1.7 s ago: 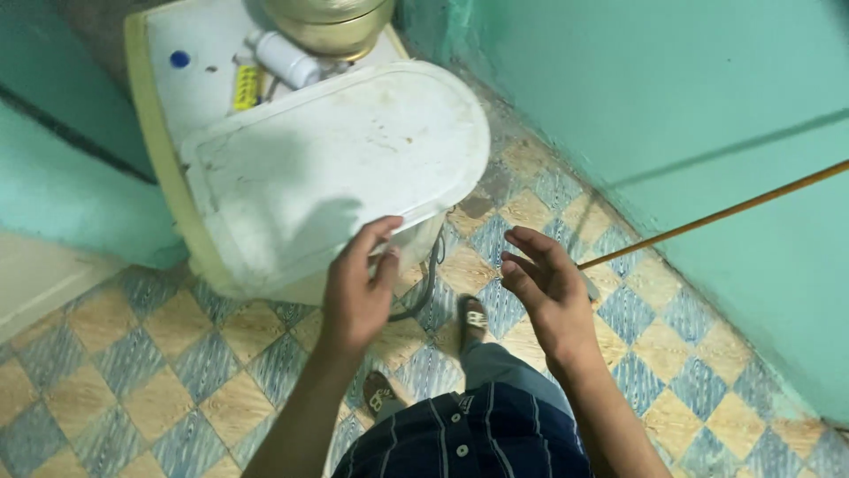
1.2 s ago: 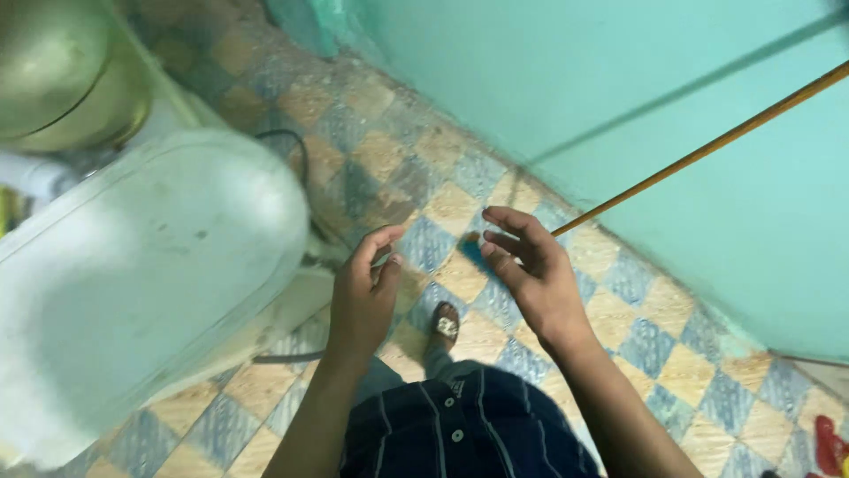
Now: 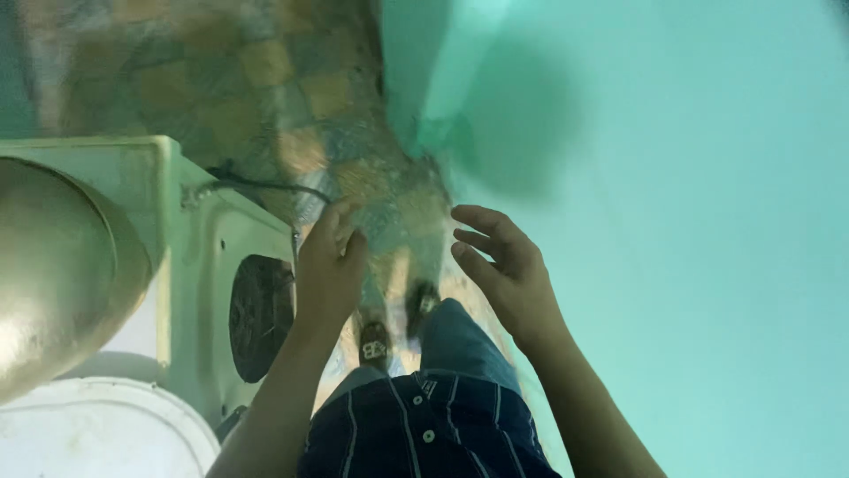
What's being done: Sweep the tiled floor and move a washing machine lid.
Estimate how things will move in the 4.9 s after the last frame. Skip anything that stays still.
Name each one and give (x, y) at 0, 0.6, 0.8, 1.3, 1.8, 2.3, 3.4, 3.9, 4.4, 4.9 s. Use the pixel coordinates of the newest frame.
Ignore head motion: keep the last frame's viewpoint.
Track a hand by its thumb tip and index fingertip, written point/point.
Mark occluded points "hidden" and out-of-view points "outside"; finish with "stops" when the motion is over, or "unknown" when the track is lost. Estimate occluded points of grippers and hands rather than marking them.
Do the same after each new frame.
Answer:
left hand: (359, 233)/(351, 204) (287, 80)/(264, 63) (238, 77)/(203, 60) (169, 107)/(84, 105) (142, 75)/(80, 102) (132, 76)/(104, 102) (133, 76)/(116, 91) (145, 79)/(136, 88) (142, 76)/(138, 93) (133, 78)/(124, 91)
right hand: (459, 248)/(460, 214) (369, 1)/outside outside outside outside outside outside outside outside outside

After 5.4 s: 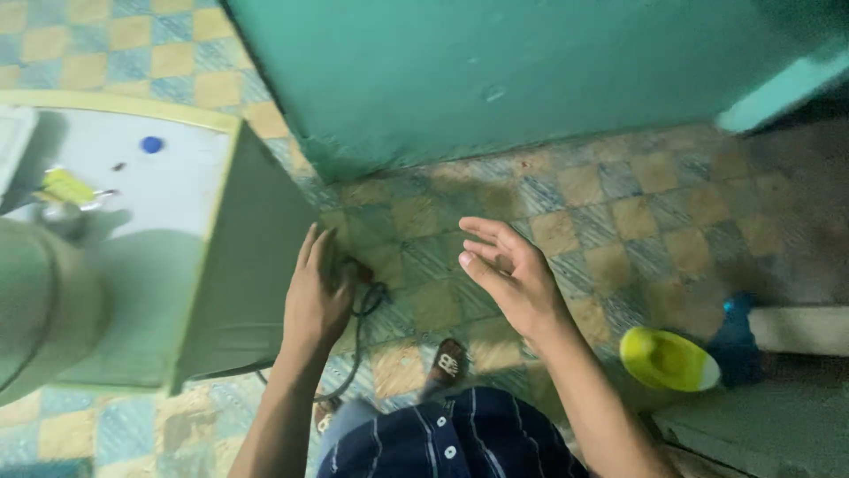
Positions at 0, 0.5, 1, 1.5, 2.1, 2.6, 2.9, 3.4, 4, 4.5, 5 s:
left hand: (347, 269)/(327, 227) (572, 205)/(575, 168) (720, 152)/(740, 132) outside outside outside outside unknown
right hand: (464, 259)/(464, 224) (647, 242)/(651, 214) (828, 213)/outside outside outside outside outside outside outside outside outside

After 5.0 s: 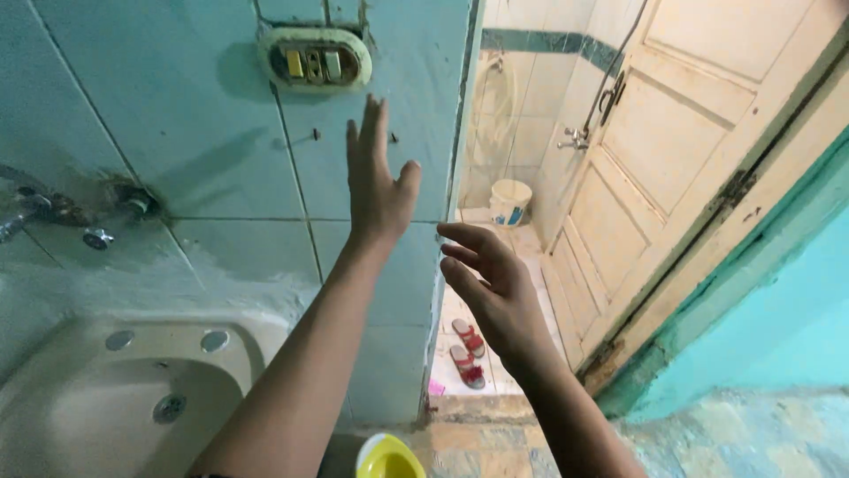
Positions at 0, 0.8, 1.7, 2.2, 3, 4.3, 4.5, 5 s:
left hand: (408, 165)/(375, 98) (534, 379)/(535, 343) outside outside outside outside outside outside
right hand: (446, 265)/(443, 230) (580, 401)/(582, 375) outside outside outside outside outside outside

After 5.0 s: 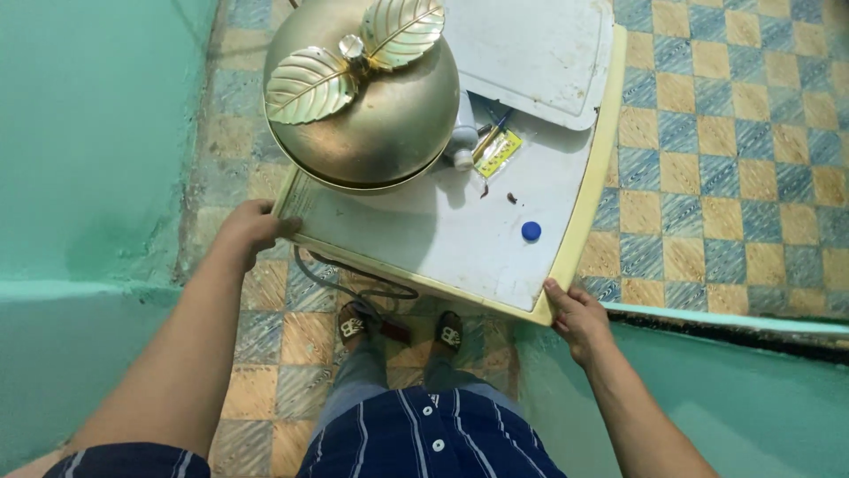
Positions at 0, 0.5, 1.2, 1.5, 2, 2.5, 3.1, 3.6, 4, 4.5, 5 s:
white washing machine with yellow trim: (458, 166) (458, 159) (459, 160) (450, 150) stops
left hand: (297, 225)/(293, 221) (297, 208)/(291, 218) (298, 207)/(294, 209) (282, 218)/(267, 184) (225, 240)/(229, 216) (20, 108)/(35, 96) outside outside outside outside outside
right hand: (551, 284)/(551, 289) (548, 281)/(549, 290) (541, 297)/(556, 288) (495, 289)/(518, 266) (323, 277)/(323, 258) (70, 99)/(77, 84) outside outside outside outside outside

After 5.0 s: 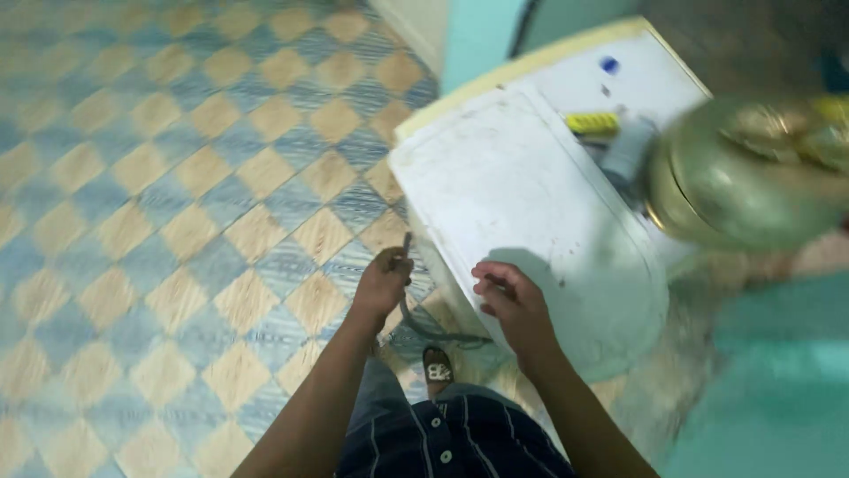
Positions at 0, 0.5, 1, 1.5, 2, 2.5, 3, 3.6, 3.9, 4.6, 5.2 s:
white washing machine with yellow trim: (570, 193) (570, 193) (549, 198) (539, 200) (541, 208) (543, 209) (544, 203) (545, 213) (526, 200) (513, 177) (511, 169)
left hand: (410, 263)/(409, 254) (404, 211)/(404, 218) (405, 185)/(406, 184) (396, 127)/(396, 121) (403, 122)/(407, 103) (409, 133)/(403, 107) (407, 125)/(395, 111) (403, 133)/(386, 137) (392, 111)/(374, 114) (387, 65)/(390, 62) (382, 68)/(383, 58)
right hand: (484, 284)/(477, 272) (564, 355)/(609, 362) (531, 352)/(517, 362) (538, 337)/(532, 342) (539, 330)/(531, 327) (545, 330)/(535, 343) (551, 351)/(544, 340) (538, 344)/(529, 353) (498, 323)/(499, 327) (442, 286)/(443, 297) (442, 261)/(454, 283)

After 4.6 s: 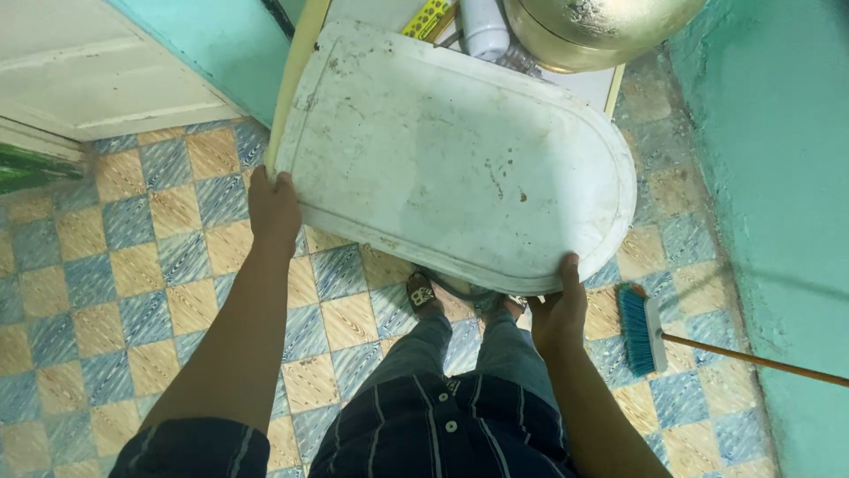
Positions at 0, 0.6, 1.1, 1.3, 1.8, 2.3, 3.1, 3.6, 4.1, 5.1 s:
white washing machine with yellow trim: (451, 113) (449, 115) (452, 108) (445, 110) (449, 103) (447, 114) (445, 110) (457, 129) (524, 169) (523, 193)
left hand: (284, 173)/(274, 166) (292, 184)/(274, 173) (297, 185)/(279, 160) (284, 175)/(270, 156) (277, 155)/(275, 148) (273, 141)/(287, 140) (275, 147)/(289, 142) (283, 157)/(294, 154) (354, 245)/(358, 234) (353, 259)/(357, 251)
right hand: (577, 261)/(561, 260) (557, 249)/(556, 243) (554, 253)/(559, 246) (582, 253)/(565, 252) (584, 252)/(574, 256) (585, 249)/(574, 241) (597, 249)/(582, 243) (607, 247)/(595, 256) (709, 258)/(683, 243) (708, 287)/(679, 270)

